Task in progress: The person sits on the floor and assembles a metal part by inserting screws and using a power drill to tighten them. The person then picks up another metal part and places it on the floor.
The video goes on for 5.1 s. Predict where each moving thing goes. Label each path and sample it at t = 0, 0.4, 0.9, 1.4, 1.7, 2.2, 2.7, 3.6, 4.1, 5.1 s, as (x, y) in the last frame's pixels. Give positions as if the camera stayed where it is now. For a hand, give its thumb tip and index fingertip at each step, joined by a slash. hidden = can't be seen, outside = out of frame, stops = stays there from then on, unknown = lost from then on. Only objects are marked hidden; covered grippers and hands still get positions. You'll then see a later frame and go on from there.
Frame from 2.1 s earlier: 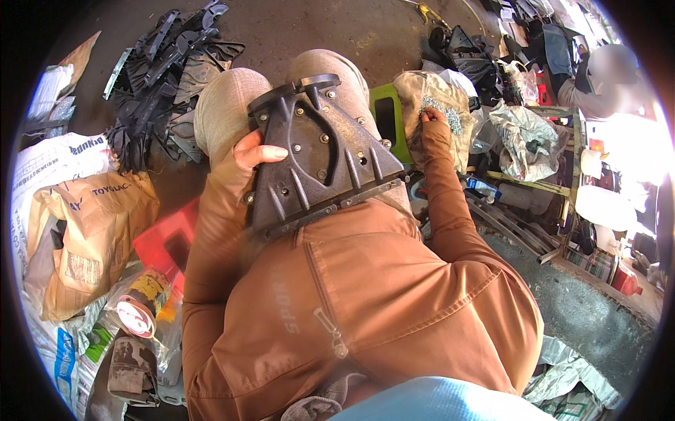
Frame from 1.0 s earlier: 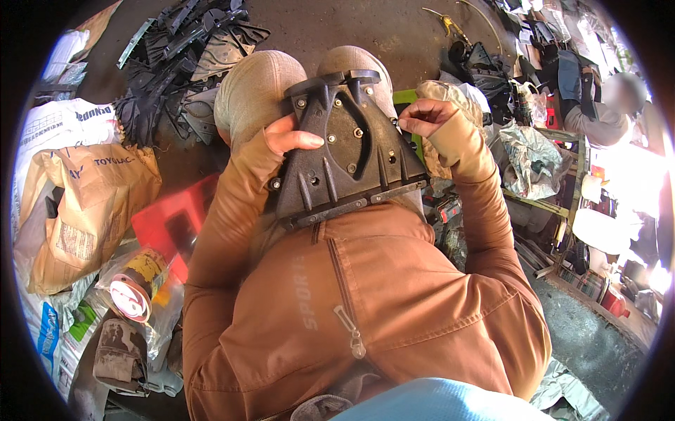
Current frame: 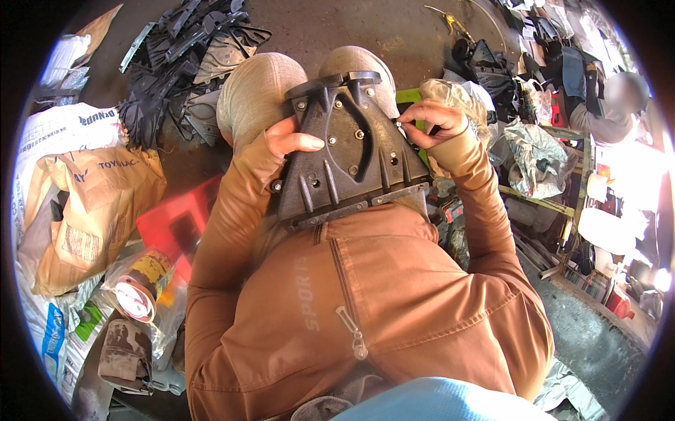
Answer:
black triangular metal part: (346, 152) (345, 152) (345, 153) (342, 153) (341, 152) (345, 153) (344, 153) (345, 153) (345, 153) (327, 147)
small silver screw: (398, 123) (395, 121) (395, 124) (392, 123) (393, 124) (393, 123) (393, 121) (394, 122) (395, 122) (368, 118)
small silver screw: hidden hidden hidden hidden hidden (447, 123) (416, 147) (416, 148) (416, 148) (390, 143)
left hand: (314, 139)/(328, 124) (312, 139)/(326, 124) (311, 140)/(324, 125) (306, 140)/(320, 123) (305, 140)/(318, 125) (306, 141)/(318, 125) (308, 141)/(321, 124) (310, 141)/(323, 125) (309, 140)/(324, 125) (312, 133)/(305, 116)
right hand: (408, 128)/(405, 120) (413, 129)/(407, 120) (426, 133)/(409, 127) (444, 130)/(444, 127) (442, 124)/(443, 123) (446, 131)/(449, 123) (426, 150)/(422, 143) (430, 151)/(425, 139) (445, 156)/(433, 147) (411, 220)/(418, 219)

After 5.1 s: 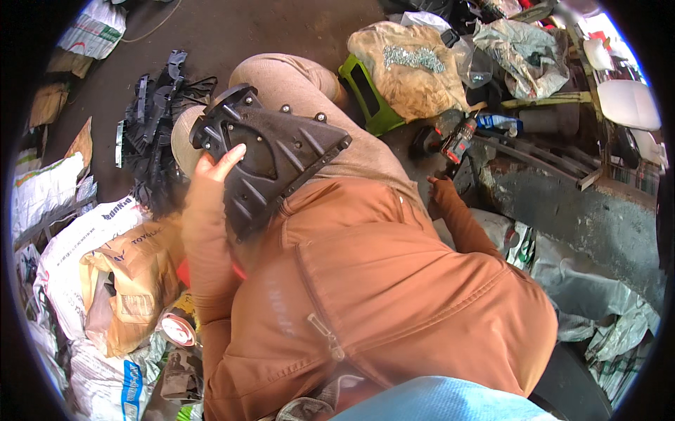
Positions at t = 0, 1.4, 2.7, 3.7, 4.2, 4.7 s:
black triangular metal part: (264, 153) (288, 152) (289, 141) (218, 150) stops
grey and red cordless drill: (454, 140) (435, 115) (419, 73) (366, 63) (344, 36) (330, 25)
left hand: (238, 150)/(235, 138) (240, 142)/(247, 108) (236, 117)/(248, 104) (182, 130)/(177, 115) (189, 116)/(195, 108) (188, 119)/(195, 112)
right hand: (429, 176)/(438, 172) (427, 155)/(413, 102) (415, 140)/(394, 87) (379, 90)/(349, 63) (364, 59)/(334, 46) (350, 63)/(332, 63)

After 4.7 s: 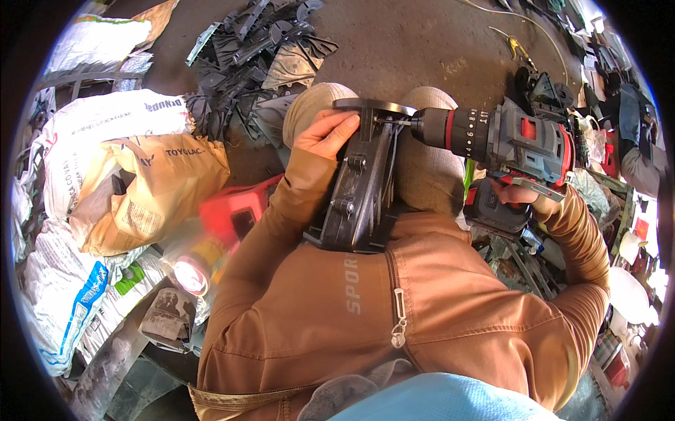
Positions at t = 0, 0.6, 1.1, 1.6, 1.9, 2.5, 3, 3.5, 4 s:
black triangular metal part: (363, 176) (361, 179) (361, 179) (360, 177) (358, 177) (352, 177) (359, 179) (351, 188) (347, 188)
grey and red cordless drill: (506, 145) (506, 146) (505, 147) (507, 150) (507, 148) (493, 169) (492, 167) stops
left hand: (355, 122)/(362, 117) (354, 122)/(362, 118) (354, 124)/(362, 119) (354, 125)/(363, 121) (352, 125)/(361, 122) (340, 125)/(352, 122) (349, 121)/(360, 118) (345, 129)/(355, 126) (340, 129)/(349, 129)
right hand: (501, 193)/(485, 170) (502, 200)/(482, 174) (501, 199)/(482, 174) (504, 173)/(493, 143) (503, 169)/(493, 140) (491, 182)/(479, 152) (484, 180)/(478, 148) (493, 160)/(480, 132) (494, 160)/(482, 132)

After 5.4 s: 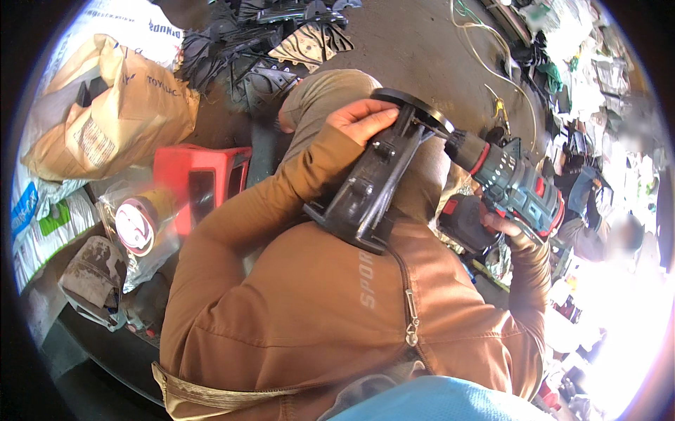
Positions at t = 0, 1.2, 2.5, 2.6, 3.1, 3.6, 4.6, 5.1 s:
grey and red cordless drill: (508, 189) (491, 234) (483, 230) (485, 230) (486, 227) (478, 251) (472, 247) (470, 248)
left hand: (389, 113)/(396, 111) (347, 176)/(368, 142) (359, 149)/(366, 145) (358, 149)/(365, 145) (364, 146)/(367, 143) (336, 170)/(348, 163) (334, 169)/(346, 167) (337, 167)/(343, 167)
right hand: (490, 219)/(489, 188) (470, 236)/(474, 210) (474, 245)/(481, 207) (477, 238)/(481, 204) (485, 226)/(482, 199) (466, 262)/(469, 226) (461, 257)/(463, 221) (475, 245)/(471, 215)

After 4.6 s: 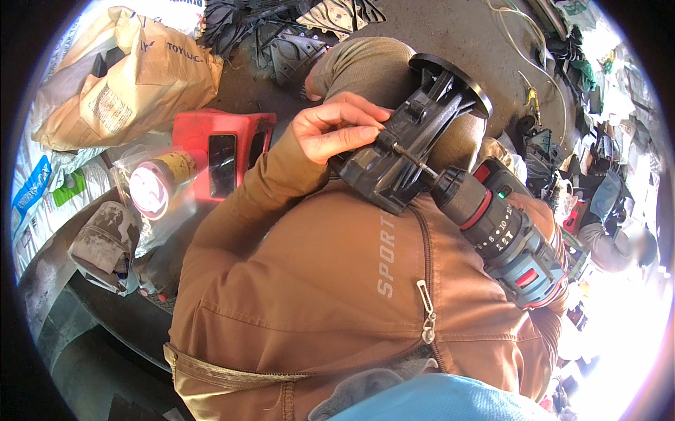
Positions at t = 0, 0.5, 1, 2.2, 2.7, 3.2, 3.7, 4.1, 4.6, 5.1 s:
black triangular metal part: (409, 137) (410, 134) (409, 133) (390, 135) (373, 132) (371, 132) (374, 128) (373, 127) (388, 135) (389, 135)
grey and red cordless drill: (500, 234) (499, 235) (499, 235) (500, 234) (481, 211) (472, 213) (469, 216) (473, 210) (506, 209) (499, 206)
left hand: (365, 134)/(378, 134) (369, 132)/(376, 134) (373, 132)/(377, 134) (369, 127)/(375, 109) (362, 126)/(369, 105) (356, 126)/(362, 107) (358, 128)/(367, 106) (361, 127)/(372, 103) (366, 126)/(381, 127) (370, 132)/(387, 129)
right hand: (488, 243)/(494, 205) (504, 232)/(504, 199) (505, 233)/(506, 205) (487, 248)/(484, 224) (473, 226)/(470, 210) (474, 227)/(470, 200) (495, 225)/(490, 185) (500, 219)/(499, 184) (494, 240)/(493, 211) (487, 230)/(487, 210)

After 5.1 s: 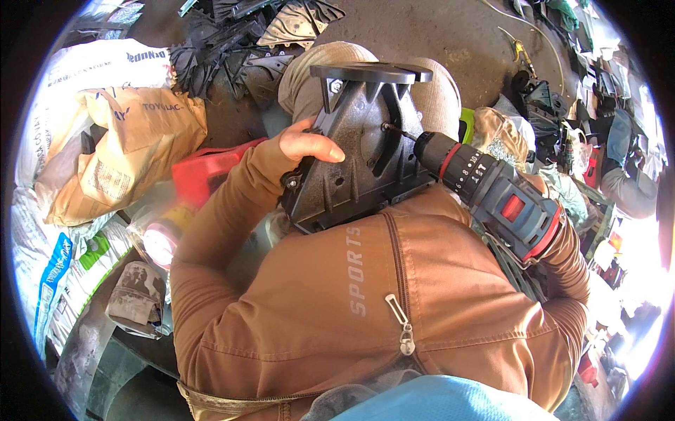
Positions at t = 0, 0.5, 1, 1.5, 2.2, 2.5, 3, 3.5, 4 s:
grey and red cordless drill: (494, 193) (489, 200) (488, 203) (512, 200) (489, 167) (490, 163) (494, 155) (488, 163) (493, 164)
left hand: (333, 151)/(354, 140) (325, 161)/(348, 134) (328, 156)/(354, 124) (326, 102)/(343, 88) (324, 101)/(346, 104) (323, 97)/(346, 104) (329, 98)/(359, 103) (321, 105)/(355, 103) (331, 107)/(363, 104)
right hand: (485, 221)/(481, 199) (490, 219)/(484, 193) (500, 208)/(489, 177) (500, 225)/(496, 194) (488, 222)/(482, 186) (486, 211)/(480, 172) (498, 193)/(484, 161) (494, 186)/(484, 151) (502, 174)/(486, 136)

